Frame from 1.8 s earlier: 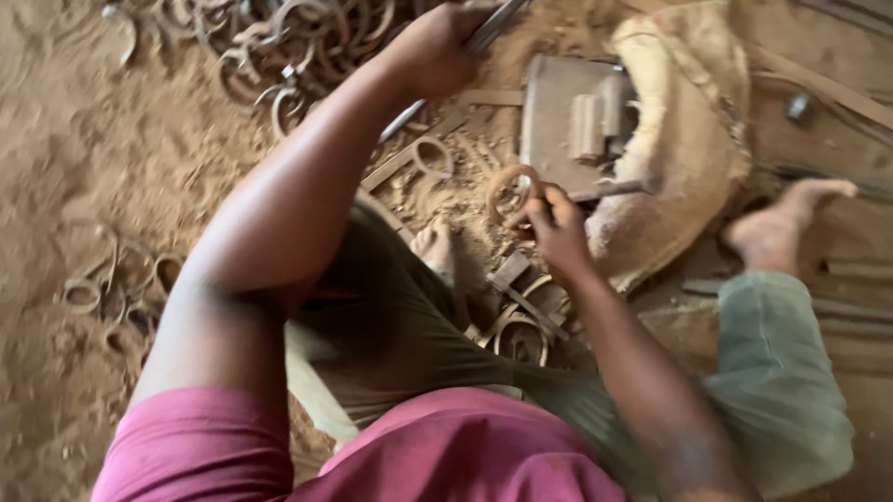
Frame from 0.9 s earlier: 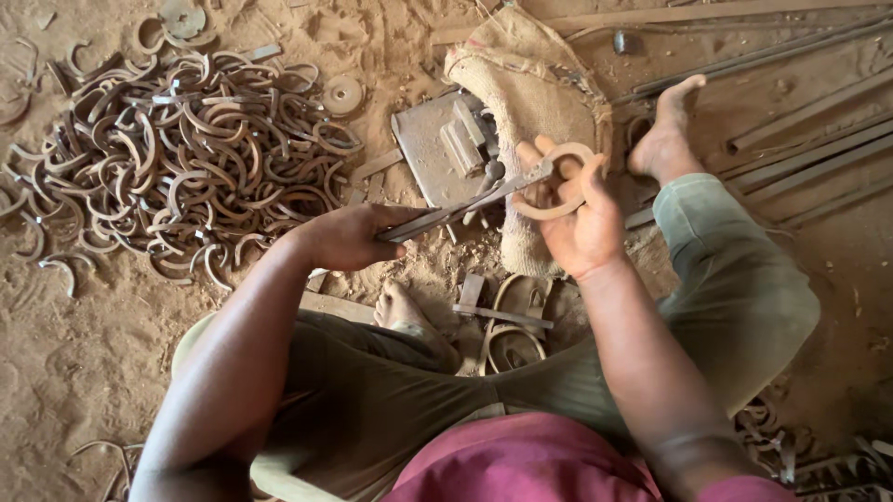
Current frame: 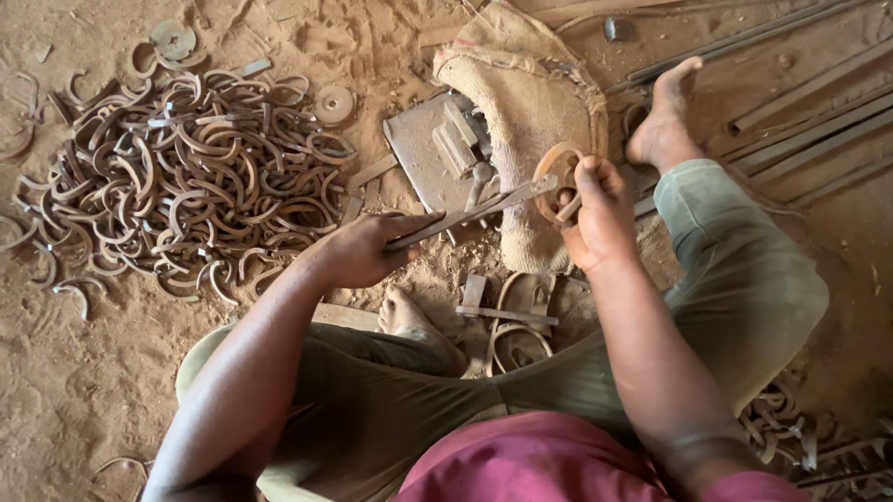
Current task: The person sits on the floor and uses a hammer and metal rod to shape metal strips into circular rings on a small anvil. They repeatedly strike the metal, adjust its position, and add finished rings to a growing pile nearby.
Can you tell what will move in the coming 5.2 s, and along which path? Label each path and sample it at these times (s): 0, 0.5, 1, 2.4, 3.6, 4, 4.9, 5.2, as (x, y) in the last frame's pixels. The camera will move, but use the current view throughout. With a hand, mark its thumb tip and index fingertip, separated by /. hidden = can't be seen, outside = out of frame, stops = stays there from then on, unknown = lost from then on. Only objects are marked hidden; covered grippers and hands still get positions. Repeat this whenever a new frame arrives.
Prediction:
long metal tongs: (446, 223) (464, 232) (455, 187) (413, 183) (407, 196) (405, 196) (395, 194) (402, 186)
rusty open metal ring: (562, 184) (578, 202) (593, 88) (468, 128) (471, 140) stops
hammer-like chisel with handle: (495, 310) (495, 310) (495, 310) (485, 304) (495, 113) stops
left hand: (422, 252)/(440, 213) (436, 269)/(430, 252) (410, 235)/(399, 242) (402, 207)/(384, 232) (398, 219)/(378, 246) (393, 219)/(374, 245) (369, 228)/(365, 224) (383, 208)/(365, 230)
right hand: (584, 163)/(581, 166) (607, 154)/(573, 156) (643, 118)/(607, 102) (513, 320)/(514, 311) (508, 146)/(504, 172) (508, 151)/(506, 176) (515, 152)/(509, 170) (511, 159)/(506, 180)

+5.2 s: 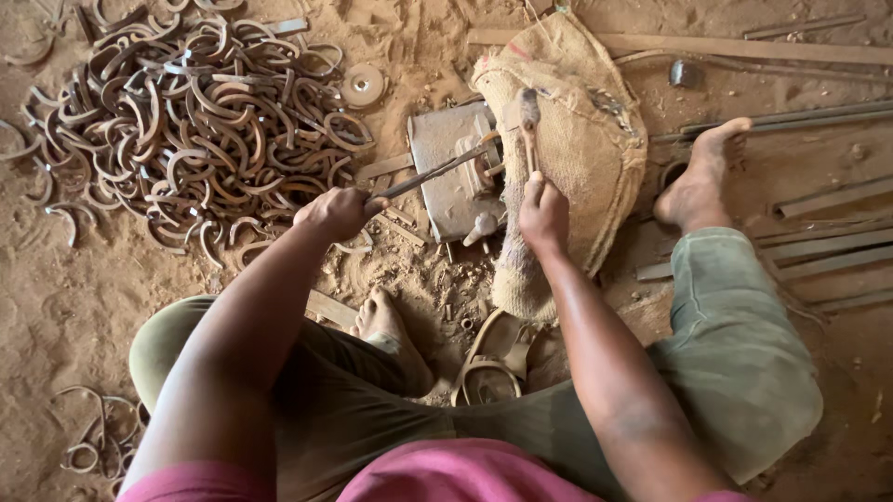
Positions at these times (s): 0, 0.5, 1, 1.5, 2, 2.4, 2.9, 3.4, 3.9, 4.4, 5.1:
long metal tongs: (416, 181) (413, 181) (413, 181) (417, 175) (417, 176) (414, 176) (415, 176) (415, 177) (416, 170) (413, 169) (422, 160)
rusty open metal ring: (491, 153) (492, 153) (493, 156) (500, 151) (500, 151) (495, 153) (495, 149) (500, 153) (501, 155) (503, 153) (506, 143)
hammer-like chisel with handle: (529, 134) (520, 140) (518, 144) (530, 136) (536, 137) (522, 138) (525, 137) (547, 127) (536, 133) stops
left hand: (390, 200)/(368, 214) (385, 199)/(368, 206) (383, 200)/(357, 214) (397, 193)/(374, 201) (396, 191)/(376, 202) (390, 192)/(365, 201) (395, 189)/(370, 199) (395, 191)/(369, 204) (392, 183)/(365, 188) (391, 182)/(362, 183) (395, 172)/(367, 187)
right hand: (534, 180)/(523, 198) (527, 173)/(523, 191) (526, 186)/(520, 210) (535, 171)/(534, 196) (537, 172)/(539, 199) (529, 175)/(530, 196) (530, 171)/(531, 194) (552, 166)/(541, 193) (542, 169)/(541, 191) stops

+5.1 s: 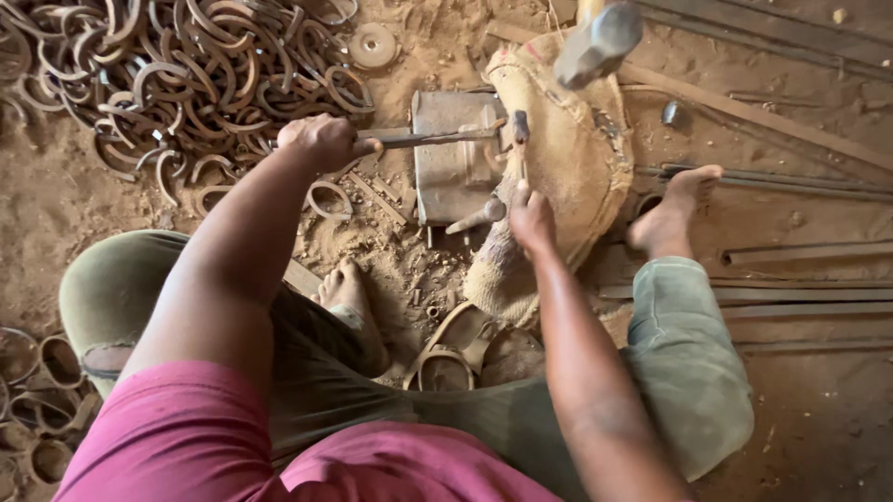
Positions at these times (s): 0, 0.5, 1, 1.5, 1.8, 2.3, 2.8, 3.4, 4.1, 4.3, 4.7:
long metal tongs: (412, 141) (406, 142) (403, 144) (403, 143) (403, 142) (396, 148) (397, 163) (403, 163) (407, 165) (404, 168) (404, 151)
hammer-like chisel with handle: (520, 145) (539, 135) (525, 139) (528, 137) (530, 137) (526, 148) (515, 142) (532, 143) (543, 151) stops
left hand: (383, 147)/(348, 155) (378, 152)/(354, 141) (371, 154)/(345, 144) (378, 151)/(351, 144) (380, 151)/(371, 128) (360, 171)/(360, 157) (371, 190)/(380, 169) (375, 186)/(382, 176) (377, 187)/(393, 166) (371, 187)/(389, 163) (383, 165)/(354, 171)
right hand: (521, 178)/(514, 203) (537, 181)/(529, 200) (522, 177)/(513, 198) (523, 175)/(514, 198) (527, 171)/(522, 199) (524, 183)/(517, 199) (510, 180)/(499, 191) (522, 182)/(504, 202) (534, 186)/(519, 208) stops

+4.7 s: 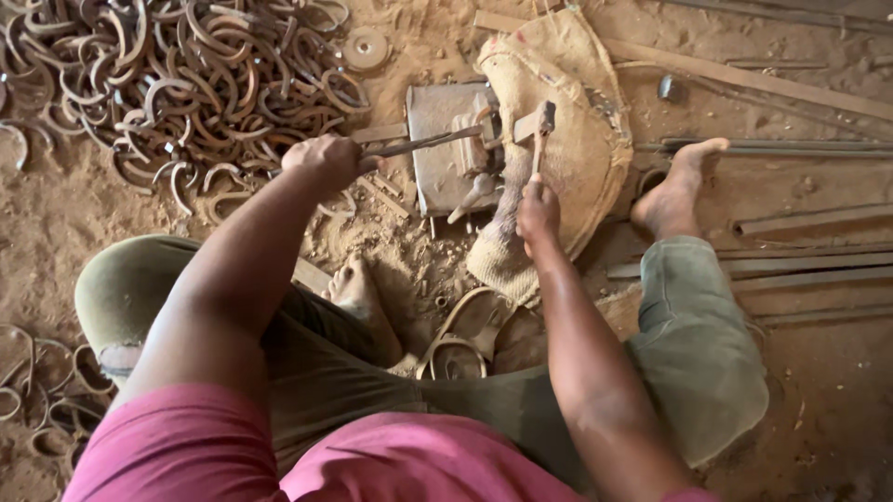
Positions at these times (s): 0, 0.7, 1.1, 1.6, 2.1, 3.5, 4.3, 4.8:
long metal tongs: (405, 148) (392, 154) (392, 155) (397, 154) (394, 155) (386, 146) (398, 159) (410, 175)
hammer-like chisel with handle: (541, 135) (535, 129) (516, 124) (513, 124) (512, 124) (539, 138) (538, 135) (548, 118)
left hand: (385, 163)/(358, 172) (371, 171)/(347, 170) (373, 173)/(347, 171) (373, 187)/(348, 160) (369, 189)/(349, 147) (361, 175)/(346, 176) (365, 184)/(362, 180) (389, 192)/(365, 218)
right hand: (537, 174)/(521, 195) (534, 171)/(519, 195) (520, 158)/(508, 185) (515, 158)/(505, 184) (513, 157)/(505, 184) (530, 178)/(516, 197) (534, 173)/(516, 196) (540, 161)/(524, 186)

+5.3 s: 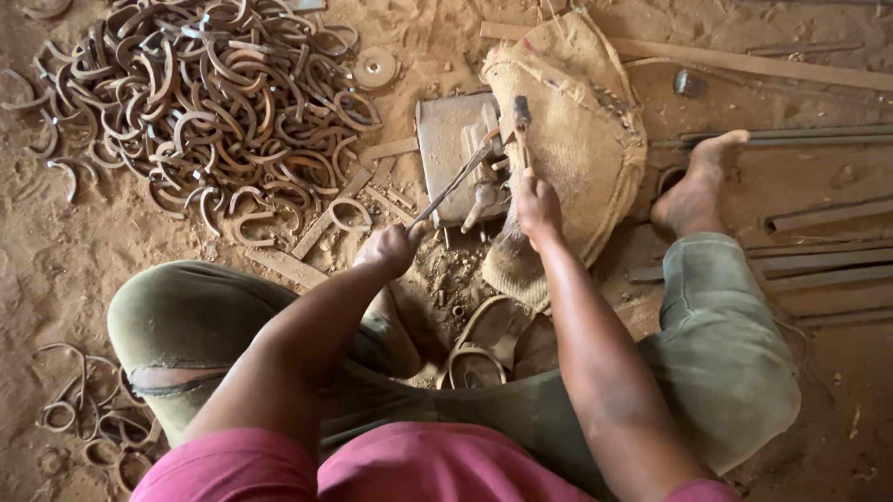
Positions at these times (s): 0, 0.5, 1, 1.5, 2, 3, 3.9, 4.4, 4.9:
long metal tongs: (435, 204) (434, 204) (435, 204) (430, 196) (360, 104) (313, 74) (335, 13) (432, 89) (463, 114)
rusty open metal ring: (495, 146) (498, 146) (500, 146) (494, 128) hidden hidden hidden hidden hidden
rusty oval metal ring: (349, 215) (349, 215) (349, 215) (349, 215) (357, 212) (372, 206) (435, 114) (572, 46) (582, 72)
hammer-like chisel with handle: (522, 131) (524, 129) (529, 131) (529, 131) (595, 67) hidden hidden hidden hidden
left hand: (424, 226)/(403, 247) (426, 223)/(395, 212) (425, 223)/(392, 213) (424, 221)/(397, 209) (389, 115)/(399, 126) (348, 91)/(353, 86) (361, 77)/(349, 31) (411, 144)/(431, 90) (426, 165)/(448, 124)
right hand: (528, 167)/(518, 198) (528, 163)/(519, 197) (532, 166)/(523, 200) (533, 158)/(530, 173) (595, 127)/(573, 146) (394, 215)/(403, 210) (509, 81)/(487, 84) outside/(617, 9) (634, 20)/(629, 16)

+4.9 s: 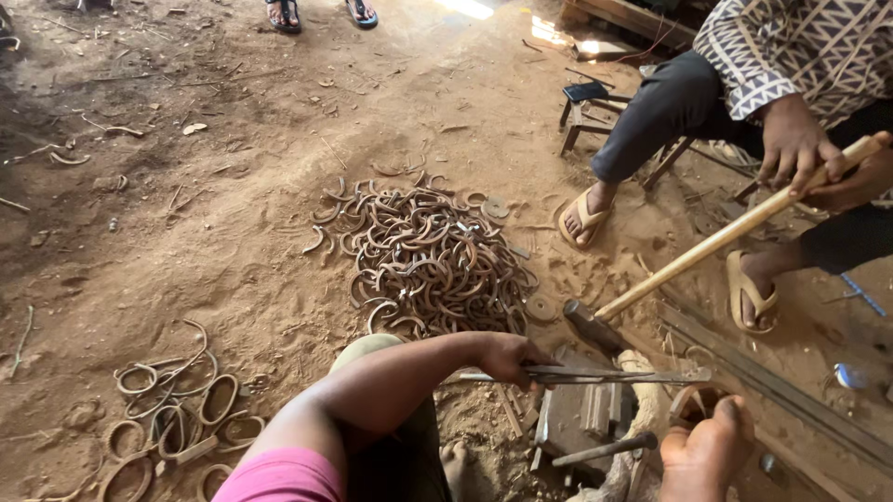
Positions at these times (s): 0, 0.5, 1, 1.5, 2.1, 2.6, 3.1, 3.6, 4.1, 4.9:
long metal tongs: (579, 375) (552, 396) (543, 396) (517, 379) (508, 398) (515, 396) (510, 423) (509, 429) (518, 425) (509, 427)
rusty oval metal ring: (700, 410) (686, 426) (680, 435) (597, 396) (577, 406) (578, 411) (580, 417) stops
hammer-like chisel with handle: hidden hidden hidden (610, 467) (646, 453) (656, 444) (612, 426) (606, 423) (606, 421) (604, 415)
left hand: (530, 391)/(561, 374) (498, 407)/(512, 397) (491, 409)/(507, 391) (491, 389)/(481, 382) (489, 408)/(467, 413) (493, 398)/(469, 399) (495, 436)/(476, 442) (498, 448)/(469, 451) (502, 438)/(463, 453) (496, 439)/(464, 427)
right hand: (733, 398)/(729, 392) (732, 437)/(708, 414) (721, 441)/(693, 411) outside (621, 487)/(602, 491) (640, 485)/(616, 498) (602, 463)/(586, 474) (578, 456)/(579, 470) (596, 453)/(578, 471) (595, 443)/(580, 464)

